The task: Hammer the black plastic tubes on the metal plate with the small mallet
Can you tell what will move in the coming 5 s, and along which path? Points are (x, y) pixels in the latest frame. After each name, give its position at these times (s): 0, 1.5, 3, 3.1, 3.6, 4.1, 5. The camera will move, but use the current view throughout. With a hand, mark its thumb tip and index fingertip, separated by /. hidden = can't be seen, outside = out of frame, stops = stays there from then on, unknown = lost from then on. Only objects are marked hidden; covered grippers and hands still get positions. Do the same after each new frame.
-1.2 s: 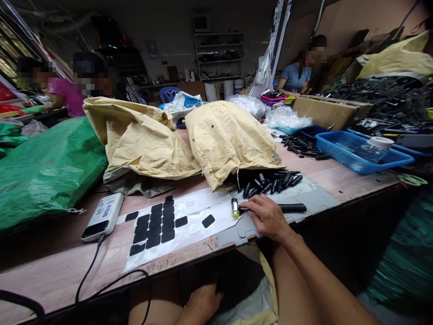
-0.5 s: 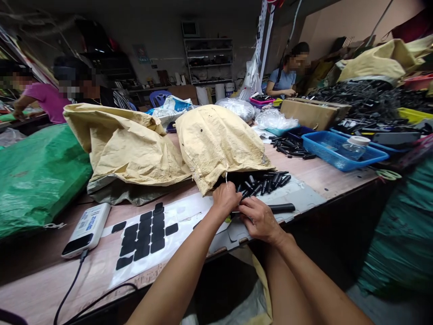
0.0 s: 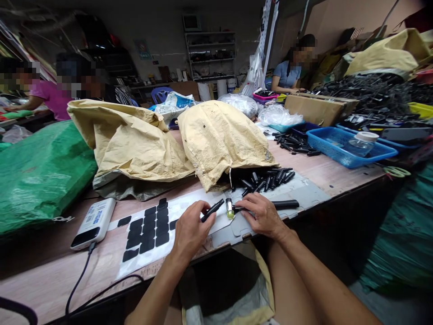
small mallet with yellow-green head and black handle: (260, 207) (255, 216) (261, 208) (260, 207) (262, 208) (262, 208) (259, 212)
black plastic tube: (212, 210) (217, 222) (232, 285) hidden hidden hidden hidden
left hand: (213, 213)/(211, 211) (215, 228)/(218, 221) (227, 290)/(233, 276) (220, 290)/(225, 277) (237, 205)/(238, 203) (229, 185)/(229, 181) (212, 229)/(214, 223)
right hand: (245, 210)/(236, 205) (243, 218)/(227, 210) (244, 207)/(235, 202) stops

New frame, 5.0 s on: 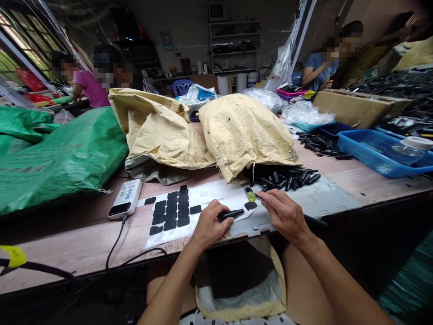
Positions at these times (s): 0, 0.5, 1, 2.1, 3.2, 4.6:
small mallet with yellow-green head and black handle: (281, 208) (267, 218) (274, 218) (279, 204) (282, 205) (270, 213)
black plastic tube: (231, 215) (228, 215) (229, 215) (249, 246) hidden hidden
left hand: (230, 219)/(232, 213) (231, 218)/(229, 218) (227, 220)/(231, 214) (242, 245)/(247, 247) (263, 184)/(268, 183) (230, 216)/(233, 211)
right hand: (265, 203)/(254, 193) (248, 216)/(233, 209) (257, 211)/(244, 205) (260, 201)/(254, 196) (264, 205)/(257, 202) (253, 209)/(241, 200)

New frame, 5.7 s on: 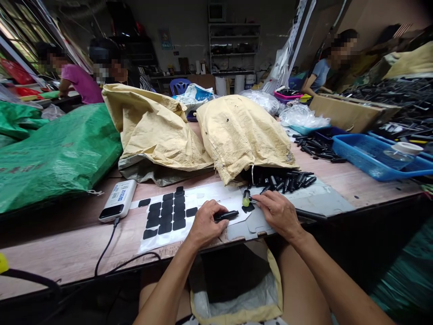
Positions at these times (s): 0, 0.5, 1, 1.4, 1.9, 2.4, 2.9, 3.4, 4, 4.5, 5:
small mallet with yellow-green head and black handle: (279, 208) (281, 206) (280, 205) (280, 205) (282, 208) (282, 208) (280, 206) (277, 211) (279, 217) (284, 208) (279, 206)
black plastic tube: hidden hidden hidden hidden hidden (250, 186) (232, 214) stops
left hand: (224, 221)/(229, 214) (231, 219)/(229, 214) (240, 287)/(242, 275) (246, 313)/(248, 295) (253, 179)/(249, 178) (248, 189)/(244, 191) (234, 219)/(231, 213) (231, 221)/(231, 215) (231, 221)/(231, 217) (231, 220)/(231, 215) (233, 217)/(233, 218)
right hand: (260, 201)/(252, 197) (262, 199)/(254, 194) (265, 201)/(255, 195) (263, 204)/(255, 196) (263, 207)/(256, 198) (263, 206)/(256, 198) (260, 202)/(256, 198) (257, 205)/(248, 197) (257, 213)/(246, 205) (261, 201)/(255, 197) (259, 202)/(253, 198)

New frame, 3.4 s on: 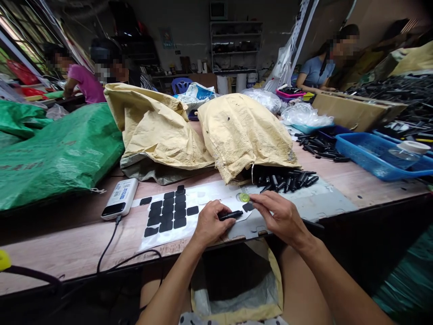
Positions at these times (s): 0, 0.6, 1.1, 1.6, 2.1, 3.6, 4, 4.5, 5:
small mallet with yellow-green head and black handle: (277, 210) (280, 217) (285, 208) (280, 206) (281, 207) (281, 206) (283, 207) (275, 220) (276, 220)
left hand: (232, 220)/(231, 215) (232, 220)/(232, 216) (231, 219)/(232, 215) (234, 216)/(234, 217) (227, 283)/(230, 270) (236, 218)/(237, 212) stops
right hand: (258, 204)/(249, 197) (257, 212)/(247, 204) (262, 200)/(256, 197) (260, 202)/(254, 197) (260, 202)/(254, 197) (260, 202)/(254, 197) (264, 201)/(255, 192) (255, 213)/(245, 207) (256, 214)/(244, 207)

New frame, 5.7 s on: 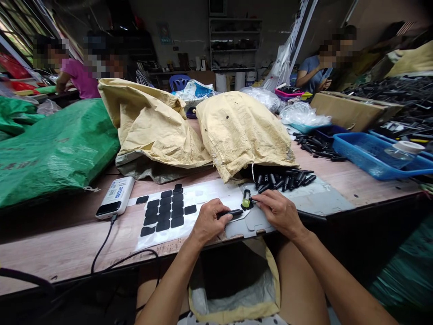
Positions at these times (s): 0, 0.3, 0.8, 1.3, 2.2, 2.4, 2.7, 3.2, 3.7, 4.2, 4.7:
small mallet with yellow-green head and black handle: (279, 208) (278, 206) (279, 206) (279, 206) (280, 206) (279, 206) (280, 206) (278, 210) (270, 219) (277, 220) (280, 208)
black plastic tube: (231, 214) (230, 213) (250, 253) hidden hidden hidden hidden hidden hidden hidden hidden
black plastic tube: hidden hidden hidden hidden (251, 186) (228, 205) (232, 209) (232, 214) (230, 215) (232, 215) (228, 215)
left hand: (230, 215)/(233, 214) (230, 215)/(233, 214) (245, 254)/(249, 254) unknown
right hand: (260, 201)/(253, 196) (259, 200)/(252, 196) (259, 201)/(252, 195) (258, 201)/(252, 195) (259, 201)/(252, 196) (259, 202)/(252, 195) (258, 201)/(252, 195) (258, 203)/(250, 195) (249, 214)/(237, 207) (256, 211)/(244, 205) (260, 201)/(252, 196)

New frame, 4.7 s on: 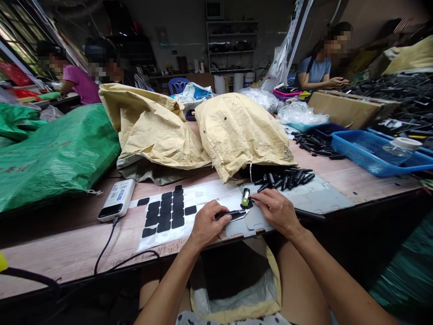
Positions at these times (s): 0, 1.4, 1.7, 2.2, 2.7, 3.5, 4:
small mallet with yellow-green head and black handle: (279, 207) (281, 202) (282, 203) (280, 201) (282, 199) (269, 215) (274, 217)
black plastic tube: hidden hidden hidden (252, 199) (231, 212) stops
left hand: (229, 216)/(231, 214) (270, 198)/(270, 200) (279, 179)/(268, 179) (250, 205)/(248, 203) (232, 216)/(232, 211) (230, 218)/(229, 214) (230, 217)/(231, 212)
right hand: (259, 200)/(251, 196) (264, 201)/(254, 197) (266, 201)/(256, 199) (262, 200)/(255, 197) (264, 195)/(252, 188) (250, 211)/(236, 201) (254, 210)/(241, 203)

